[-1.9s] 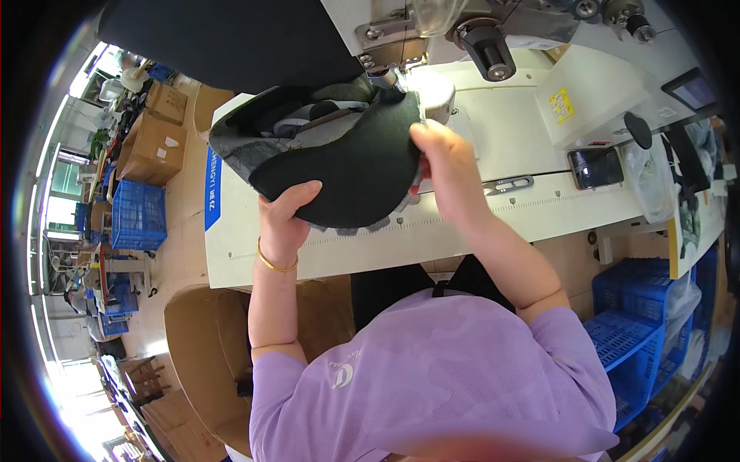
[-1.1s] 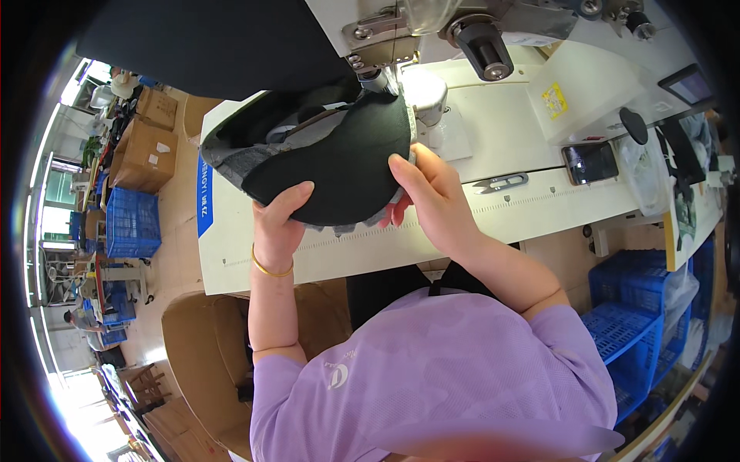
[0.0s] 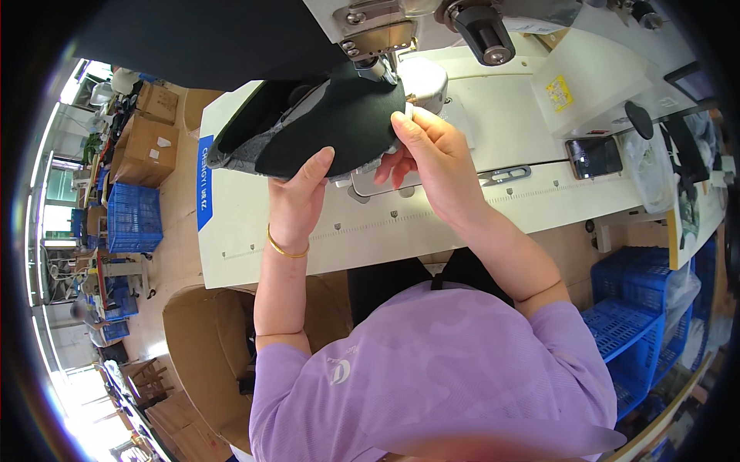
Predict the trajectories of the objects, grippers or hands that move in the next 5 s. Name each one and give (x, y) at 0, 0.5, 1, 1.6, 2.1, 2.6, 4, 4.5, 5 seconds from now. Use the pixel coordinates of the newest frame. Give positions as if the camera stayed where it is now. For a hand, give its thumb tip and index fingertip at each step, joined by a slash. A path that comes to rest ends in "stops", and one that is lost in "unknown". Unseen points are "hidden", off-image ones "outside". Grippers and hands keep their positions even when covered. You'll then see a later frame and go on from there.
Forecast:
black and brown shoe upper: (310, 125) (306, 127) (307, 144) (317, 151) (318, 154) (320, 152) (316, 137) (272, 105) hidden
left hand: (327, 151)/(316, 113) (345, 134)/(339, 116) (385, 126)/(386, 118) (221, 114)/(238, 102) (234, 113)/(246, 99) (219, 130)/(232, 116) (215, 123)/(227, 109) (194, 86)/(203, 87) (192, 283)/(191, 299)
right hand: (399, 117)/(382, 137) (400, 113)/(391, 135) (406, 111)/(395, 131) (372, 145)/(357, 151) (385, 137)/(366, 142) (390, 143)/(375, 144) (402, 130)/(387, 128) (393, 189)/(373, 176) (382, 239)/(373, 237)

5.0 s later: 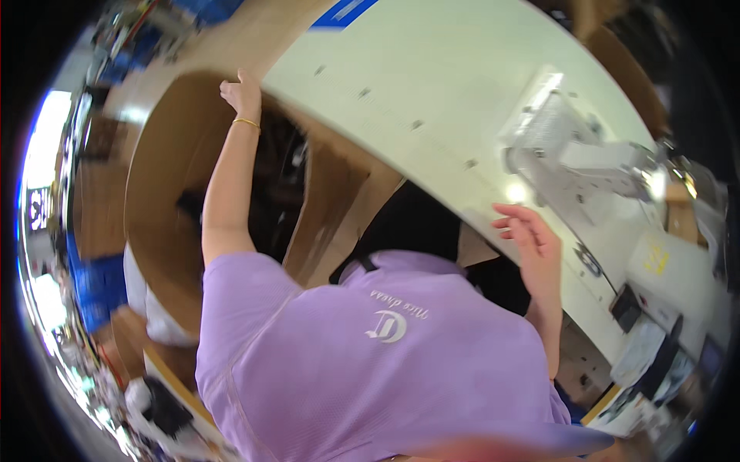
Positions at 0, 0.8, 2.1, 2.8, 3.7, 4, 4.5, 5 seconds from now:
black and brown shoe upper: hidden hidden (551, 129) (565, 117) (607, 131) stops
left hand: (243, 67)/(224, 80) (286, 237)/(280, 238) (496, 148)/(513, 140) (517, 163)/(535, 152) (591, 137)/(608, 105) (588, 135)/(604, 101) (575, 131)/(593, 96) (584, 140)/(597, 102)
right hand: (515, 222)/(504, 209) (436, 210)/(428, 204) (585, 189)/(587, 168) (611, 168)/(594, 190) (624, 195)/(609, 198) (622, 195)/(606, 198) (626, 199)/(606, 200) (622, 204)/(600, 199)

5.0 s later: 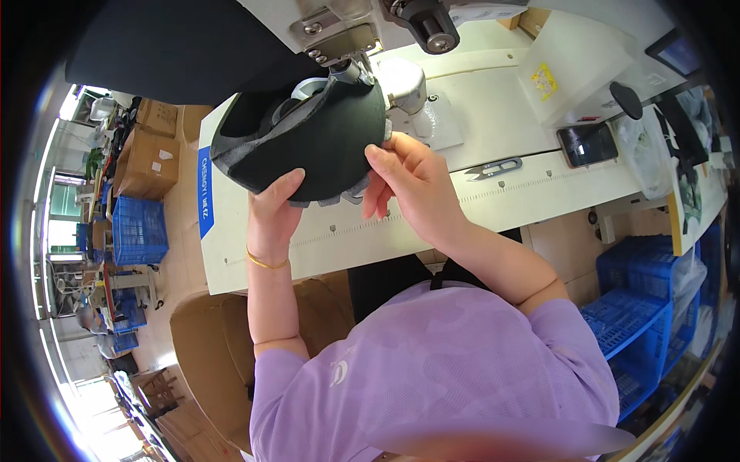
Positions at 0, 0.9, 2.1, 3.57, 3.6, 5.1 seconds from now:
black and brown shoe upper: (303, 139) (300, 126) (309, 141) (307, 144) (306, 142) (235, 20)
left hand: (297, 171)/(290, 127) (330, 144)/(321, 109) (201, 176)/(186, 154) (208, 148)/(214, 138) (208, 148)/(213, 137) (181, 23)/(159, 39)
right hand: (375, 148)/(367, 167) (374, 121)/(370, 144) (369, 144)/(358, 147) (381, 131)/(372, 146) (381, 127)/(375, 145) (398, 186)/(382, 181)

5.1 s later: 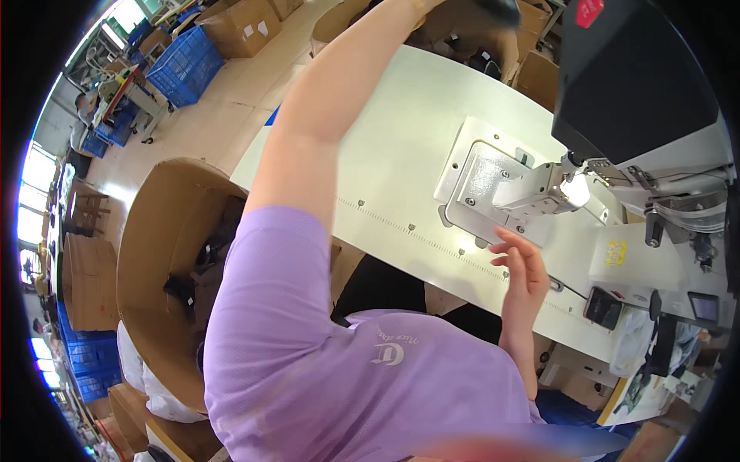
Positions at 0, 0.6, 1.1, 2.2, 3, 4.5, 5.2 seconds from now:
black and brown shoe upper: hidden hidden (271, 290) (434, 190) (487, 165) (508, 161) (508, 149)
left hand: outside (231, 251)/(212, 259) (287, 285)/(287, 289) (401, 215)/(410, 201) (466, 185)/(472, 163) (487, 179)/(500, 157) (515, 181)/(520, 156)
right hand: (514, 250)/(505, 236) (432, 259)/(423, 256) (384, 258)/(376, 257) (509, 211)/(490, 210) (537, 215)/(519, 209) (554, 209)/(528, 209) (554, 204)/(536, 200)

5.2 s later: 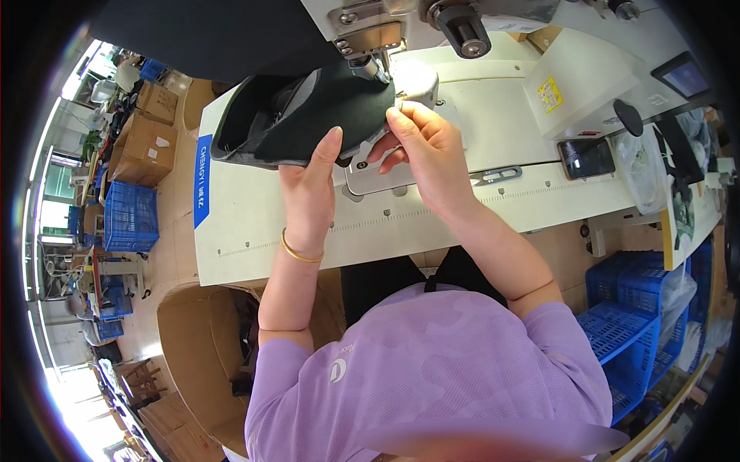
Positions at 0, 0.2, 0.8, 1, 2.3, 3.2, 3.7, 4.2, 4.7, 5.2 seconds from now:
black and brown shoe upper: (303, 115) (304, 118) (299, 139) (303, 143) (312, 160) (310, 147) (305, 142) (305, 137) (303, 135) (309, 134)
left hand: (335, 133)/(326, 107) (346, 128)/(336, 106) (386, 123)/(390, 114) (405, 165)/(384, 138) (236, 116)/(241, 108) (227, 108)/(231, 98) (214, 111)/(213, 100) (213, 104)/(210, 95) (210, 97)/(207, 90) (216, 102)/(210, 90)
right hand: (395, 113)/(379, 125) (397, 114)/(379, 125) (405, 111)/(389, 119) (394, 113)/(380, 126) (397, 127)/(389, 142) (381, 135)/(371, 144) (392, 129)/(378, 132) (403, 142)/(381, 125) (405, 112)/(384, 119) (403, 121)/(391, 120)

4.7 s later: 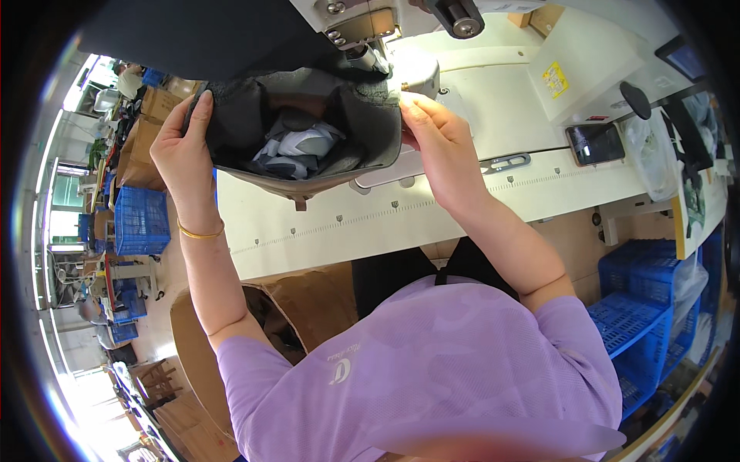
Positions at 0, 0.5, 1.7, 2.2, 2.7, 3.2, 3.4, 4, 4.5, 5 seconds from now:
black and brown shoe upper: hidden hidden hidden (290, 369) (289, 364) (219, 270) (271, 212) (306, 155) (314, 136) (311, 136)
left hand: (209, 99)/(205, 92) (215, 103)/(209, 91) (197, 257)/(174, 262) (349, 358)/(332, 366) (280, 369)/(280, 368) (220, 309)/(215, 307) (307, 270)/(289, 246) (306, 198)/(295, 178) (303, 166)/(294, 142) (301, 165)/(294, 142)
right hand: (405, 101)/(385, 109) (404, 110)/(393, 109) (367, 219)/(357, 223) (336, 256)/(330, 262) (331, 263)/(327, 268) (258, 256)/(255, 262) (306, 203)/(303, 191) (386, 175)/(377, 177) (390, 146)/(380, 149) (387, 147)/(380, 153)

